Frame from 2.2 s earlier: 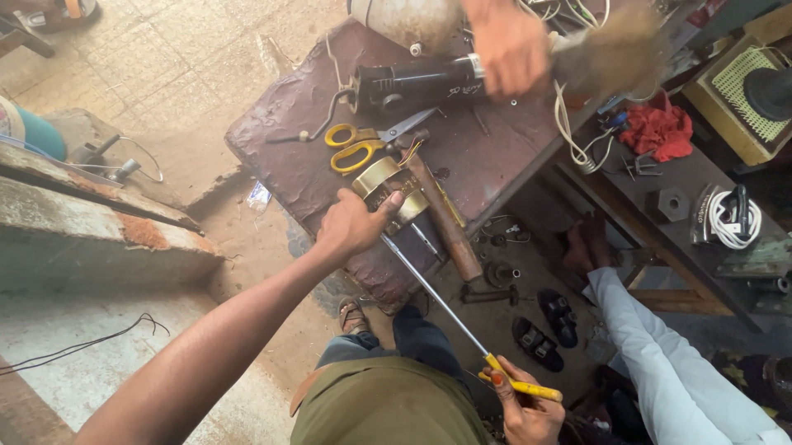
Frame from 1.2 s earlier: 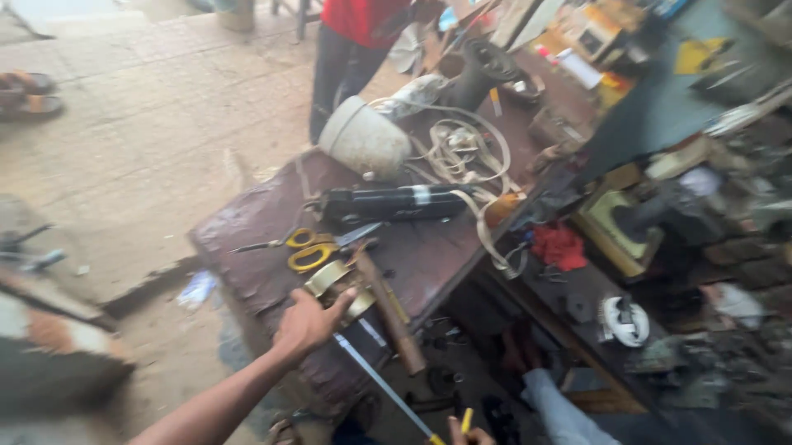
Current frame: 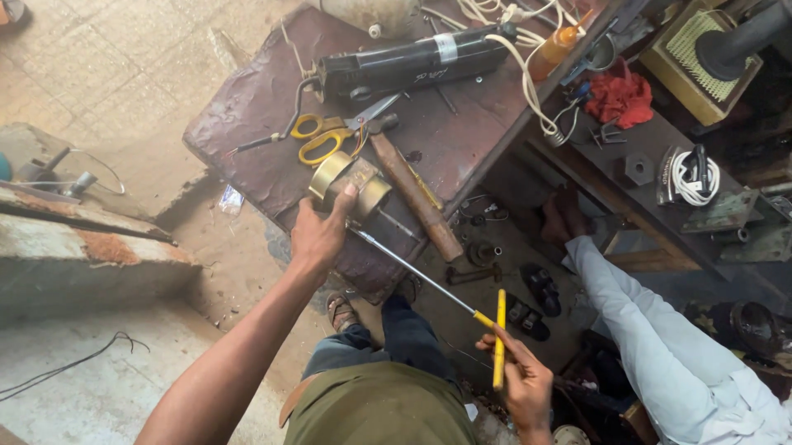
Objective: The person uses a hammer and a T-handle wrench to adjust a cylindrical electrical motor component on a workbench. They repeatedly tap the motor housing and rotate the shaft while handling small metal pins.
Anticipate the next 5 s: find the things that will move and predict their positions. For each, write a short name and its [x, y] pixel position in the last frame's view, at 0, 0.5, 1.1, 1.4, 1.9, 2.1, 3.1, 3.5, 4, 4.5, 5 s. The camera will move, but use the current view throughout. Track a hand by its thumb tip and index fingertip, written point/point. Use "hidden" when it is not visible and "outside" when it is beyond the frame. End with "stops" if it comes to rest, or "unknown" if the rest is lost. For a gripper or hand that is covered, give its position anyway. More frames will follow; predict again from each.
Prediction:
yellow T-handle wrench: [445, 293] [447, 298] [466, 296] [537, 246] [469, 141] [459, 133] [441, 132] stops
brass-coloured cylindrical motor: [349, 187] [345, 182] [347, 182] [348, 183] [354, 184] [356, 184] [359, 203] [360, 198] stops
left hand: [353, 191]/[314, 199] [344, 186]/[318, 199] [343, 184]/[318, 198] [346, 186]/[316, 199] [354, 190]/[323, 202] [358, 192]/[324, 201] [382, 230]/[335, 174] [392, 214]/[343, 169] [394, 221]/[348, 168] [396, 221]/[348, 165] [394, 212]/[348, 164]
right hand: [501, 354]/[495, 325] [505, 353]/[505, 333] [552, 344]/[584, 304] [610, 283]/[612, 264] [526, 159]/[527, 147] [507, 143]/[511, 131] [387, 211]/[383, 190] [393, 202]/[384, 189] [395, 190]/[388, 182] [385, 189]/[387, 183] [387, 195]/[391, 192]

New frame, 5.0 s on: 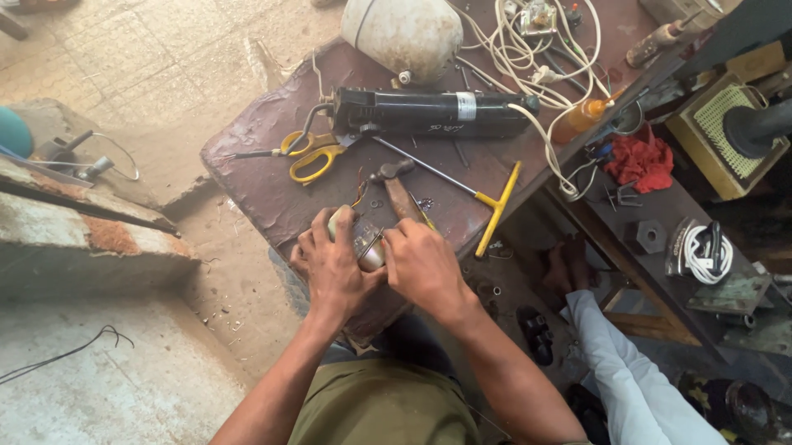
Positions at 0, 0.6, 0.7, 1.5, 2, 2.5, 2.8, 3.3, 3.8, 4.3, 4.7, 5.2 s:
brass-coloured cylindrical motor: [360, 240] [363, 237] [363, 238] [362, 239] [362, 239] [362, 239] [362, 239] [362, 239] [350, 237] [350, 217] [362, 204] [358, 204]
long thin metal bolt: [370, 246] [375, 243] [376, 244] [482, 246] [446, 232] [456, 235] [452, 236] [438, 199] [461, 168] stops
left hand: [389, 260]/[351, 208] [388, 272]/[340, 202] [391, 271]/[337, 201] [327, 192]/[327, 184] [418, 244]/[418, 240] [433, 248]/[431, 240] [433, 246]/[431, 235] [407, 253]/[375, 228] [335, 266]/[306, 249] [338, 248]/[314, 237] [353, 234]/[333, 216] [355, 232]/[334, 213]
right hand: [384, 246]/[389, 243] [393, 238]/[394, 225] [393, 237]/[393, 224] [486, 251]/[482, 238] [460, 242]/[456, 226] [469, 227]/[458, 246] [465, 234]/[457, 222] [455, 208]/[452, 202] [461, 225]/[465, 213] [358, 283]/[362, 273] [357, 249]/[352, 257] [351, 257]/[350, 250]

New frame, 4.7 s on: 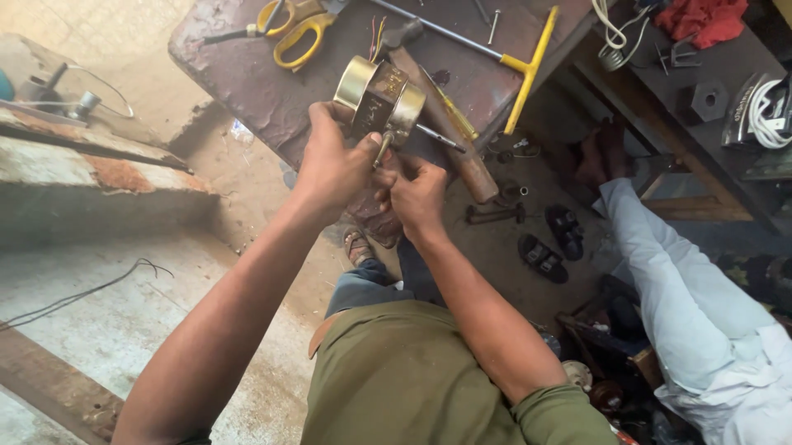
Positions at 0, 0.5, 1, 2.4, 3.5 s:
brass-coloured cylindrical motor: [379, 100] [374, 102] [376, 102] [386, 112] [395, 125]
left hand: [374, 137]/[347, 120] [374, 134]/[347, 115] [352, 137]/[338, 121] [349, 144]/[338, 132] [357, 159]/[340, 144]
right hand: [382, 157]/[377, 168] [376, 167]/[373, 160] [384, 153]/[372, 160] [396, 165]/[391, 158] [502, 161]/[466, 163]

